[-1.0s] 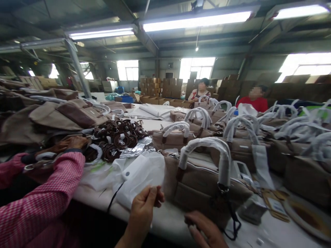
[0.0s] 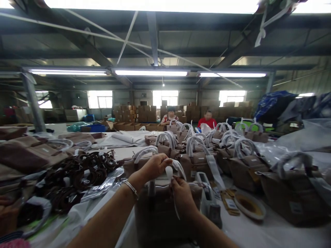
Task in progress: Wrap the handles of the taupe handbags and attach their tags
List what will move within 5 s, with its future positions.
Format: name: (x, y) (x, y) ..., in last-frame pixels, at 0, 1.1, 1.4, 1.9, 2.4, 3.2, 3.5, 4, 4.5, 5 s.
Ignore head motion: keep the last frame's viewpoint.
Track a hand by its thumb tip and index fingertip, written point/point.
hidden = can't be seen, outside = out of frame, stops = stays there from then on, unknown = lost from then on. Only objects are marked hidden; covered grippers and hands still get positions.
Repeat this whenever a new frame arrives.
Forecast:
taupe handbag with white-wrapped handles: (164, 207) (164, 210) (164, 209) (163, 209) (160, 208) (166, 212) (169, 217) (164, 208) stops
white serrated plastic tie strap: (170, 176) (163, 166) (162, 165) (160, 165) (160, 162) (163, 165) (161, 167) (163, 166) stops
left hand: (172, 159)/(168, 166) (163, 162)/(164, 169) (162, 163)/(164, 166) (160, 161)/(162, 167) (159, 161)/(162, 166) (161, 163)/(164, 164) (159, 166)/(163, 168) (161, 163)/(164, 165) (162, 164)/(164, 164) (160, 165)/(163, 164)
right hand: (168, 176)/(168, 179) (165, 175)/(162, 177) (163, 163)/(165, 157) (164, 185)/(163, 182) (162, 175)/(161, 175) (162, 170)/(160, 183) (162, 180)/(165, 185) (168, 176)/(166, 178) (163, 165)/(164, 160) (163, 166)/(162, 160)

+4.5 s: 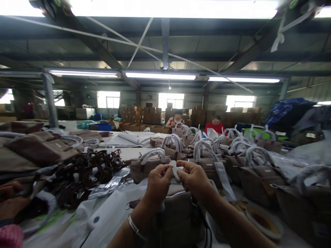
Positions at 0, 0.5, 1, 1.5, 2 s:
right hand: (175, 169)/(174, 163) (175, 170)/(172, 164) (174, 169)/(173, 167) (175, 166)/(176, 171) (176, 152)/(175, 155)

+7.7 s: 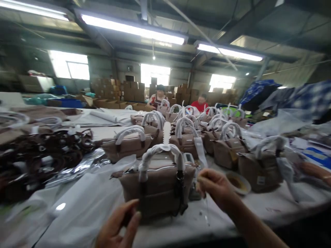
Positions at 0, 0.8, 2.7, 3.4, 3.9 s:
taupe handbag with white-wrapped handles: (158, 187) (158, 187) (158, 195) (157, 193) (159, 191)
thin clear plastic tag fastener: (205, 203) (150, 213) hidden hidden hidden
right hand: (197, 177)/(199, 183) (149, 216)/(149, 221) (160, 184)/(156, 187) (160, 183)/(157, 187) (160, 181)/(156, 182)

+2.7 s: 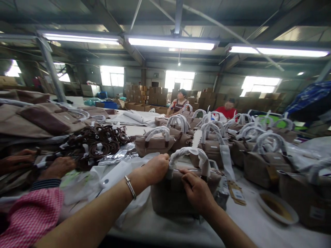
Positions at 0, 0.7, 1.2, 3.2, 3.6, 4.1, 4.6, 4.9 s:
taupe handbag with white-wrapped handles: (182, 189) (182, 188) (183, 187) (184, 189) (186, 186) stops
brown hang tag with white label: hidden hidden hidden (168, 213) (169, 204) (180, 200) (178, 195) (175, 195)
thin clear plastic tag fastener: hidden hidden hidden hidden (172, 188) (173, 184) (174, 181) (174, 180)
left hand: (165, 170)/(167, 174) (166, 170)/(169, 169) (156, 162)/(155, 166) (167, 198)/(170, 198) (169, 189)/(171, 195) (176, 186)/(178, 191) (171, 185)/(172, 191) (172, 184)/(175, 186)
right hand: (185, 180)/(181, 182) (184, 179)/(182, 182) (184, 178)/(180, 178) (169, 184)/(169, 183) (179, 185)/(177, 180) (183, 182)/(179, 184) (179, 179)/(179, 185) (175, 178)/(176, 183)

